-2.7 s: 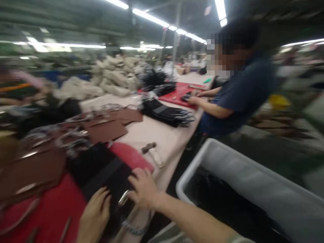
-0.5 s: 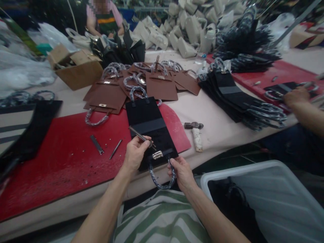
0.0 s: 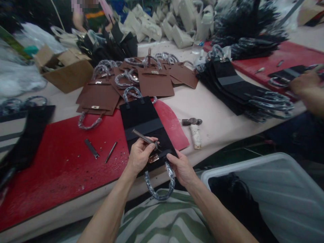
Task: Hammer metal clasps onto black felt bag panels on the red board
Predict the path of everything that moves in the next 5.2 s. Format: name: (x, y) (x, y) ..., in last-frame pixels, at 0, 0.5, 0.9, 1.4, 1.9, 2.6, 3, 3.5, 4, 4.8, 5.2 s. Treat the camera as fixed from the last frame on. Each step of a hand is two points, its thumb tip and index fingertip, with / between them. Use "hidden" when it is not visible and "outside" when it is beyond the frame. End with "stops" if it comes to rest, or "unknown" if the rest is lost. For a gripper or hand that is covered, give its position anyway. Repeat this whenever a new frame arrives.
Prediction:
black felt bag panel with handles and clasp: (145, 132) (145, 130) (143, 130) stops
pronged metal punch: (146, 138) (144, 137) (143, 137) (146, 139) (144, 137) (146, 138) (149, 140) (148, 137) (150, 138) (156, 148) (157, 148)
left hand: (156, 143)/(154, 141) (155, 141)/(154, 139) (153, 142)/(152, 139) (156, 145)/(156, 141) (156, 143)/(154, 141) (156, 144)/(155, 141) (158, 146)/(158, 143) (157, 142)/(156, 140) (157, 145)/(158, 141) (161, 151)/(163, 148) (162, 151)/(163, 149)
right hand: (167, 155)/(165, 150) (165, 154)/(162, 150) (162, 154)/(159, 151) (161, 154)/(159, 148) (162, 157)/(159, 156) (162, 156)/(162, 160) (161, 156)/(162, 160) (163, 155)/(162, 161) (162, 155)/(163, 160) (165, 158)/(166, 164) (170, 159)/(169, 163)

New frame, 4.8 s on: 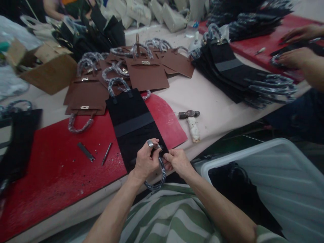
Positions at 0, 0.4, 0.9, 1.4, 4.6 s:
hammer with white wrapped handle: (192, 125) (192, 125) (193, 123) (202, 122) (202, 126)
pronged metal punch: (153, 146) (153, 146) (157, 143) (160, 144) hidden
right hand: (163, 155)/(165, 160) (169, 155)/(168, 159) (191, 133)/(195, 128) (197, 130)/(201, 126) (161, 155)/(161, 146)

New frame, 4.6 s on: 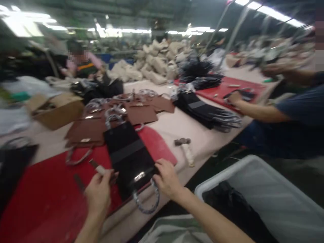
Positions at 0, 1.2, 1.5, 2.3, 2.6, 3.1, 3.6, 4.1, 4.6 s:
black felt bag panel with handles and clasp: (129, 157) (136, 156) (135, 156) (140, 158) (140, 157) (139, 154) stops
pronged metal punch: hidden (98, 171) (96, 175) (96, 175) (96, 175) (96, 175) (97, 170) (112, 178) (111, 180)
right hand: (152, 177)/(151, 169) (160, 182)/(161, 184) (156, 186)/(151, 190) (138, 194)/(141, 192) (137, 192)/(141, 191) (135, 188)/(141, 191) (135, 188)/(141, 190) (136, 189)/(139, 187) (135, 189)/(137, 184)

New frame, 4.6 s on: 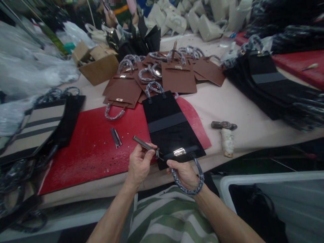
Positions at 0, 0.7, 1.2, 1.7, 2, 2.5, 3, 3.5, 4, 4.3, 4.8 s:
black felt bag panel with handles and clasp: (170, 126) (169, 127) (169, 124) (167, 121) stops
hammer with white wrapped handle: (226, 136) (226, 136) (226, 136) (226, 136) (226, 136) (228, 135) (217, 132) (190, 125) (169, 144) (169, 129) (224, 131)
pronged metal punch: (145, 145) (148, 145) (144, 142) (146, 137) (152, 144) (156, 144) (158, 143) (160, 142) (160, 144) stops
left hand: (154, 149)/(154, 146) (157, 149)/(157, 145) (154, 148)/(153, 143) (154, 144)/(154, 139) (158, 148)/(158, 144) (161, 150)/(163, 145) (161, 150)/(163, 145) (160, 149)/(163, 147) (161, 149)/(163, 148) (160, 150)/(162, 147) (161, 149)/(162, 145)
right hand: (167, 161)/(167, 155) (167, 162)/(168, 166) (164, 163)/(164, 165) (164, 153)/(161, 158) (168, 161)/(164, 161) (220, 148)/(223, 147) unknown

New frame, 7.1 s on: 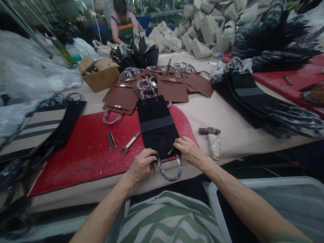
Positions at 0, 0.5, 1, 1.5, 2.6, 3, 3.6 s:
flat dark metal punch: (110, 141) (110, 141) (110, 141) (110, 141) (109, 139) (123, 141) (150, 144)
left hand: (150, 158)/(158, 160) (150, 158)/(158, 158) (150, 158)/(158, 158) (150, 158)/(158, 157) (115, 141)/(109, 141) unknown
right hand: (178, 147)/(174, 148) (180, 149)/(177, 154) (177, 157)/(173, 152) (171, 157)/(168, 149) (171, 158)/(168, 149) (170, 159)/(168, 149) (168, 159)/(166, 150)

